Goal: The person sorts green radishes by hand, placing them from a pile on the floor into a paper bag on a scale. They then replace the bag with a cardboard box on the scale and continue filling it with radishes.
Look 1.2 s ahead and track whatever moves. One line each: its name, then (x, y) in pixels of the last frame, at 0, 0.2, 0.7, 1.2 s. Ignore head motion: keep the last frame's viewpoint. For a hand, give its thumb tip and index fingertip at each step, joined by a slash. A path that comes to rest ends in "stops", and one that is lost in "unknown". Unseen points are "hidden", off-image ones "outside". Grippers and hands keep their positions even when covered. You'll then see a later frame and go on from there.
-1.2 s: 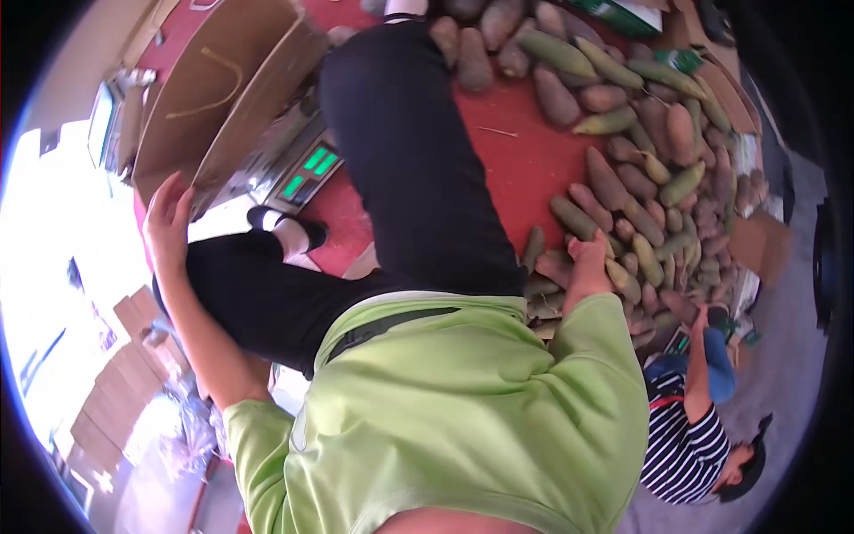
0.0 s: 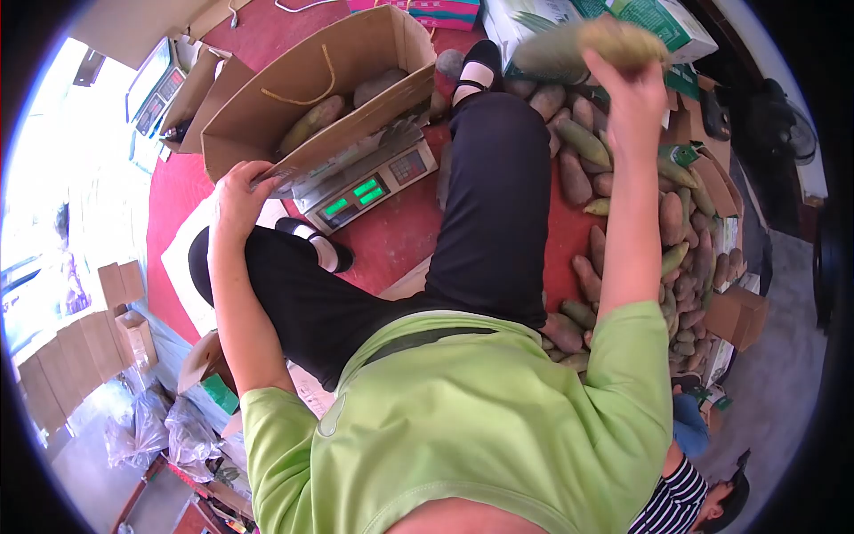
green radish: (580, 51) (431, 15) hidden hidden
right hand: (588, 56)/(609, 35) outside (399, 64)/(405, 27) (573, 245)/(580, 237)

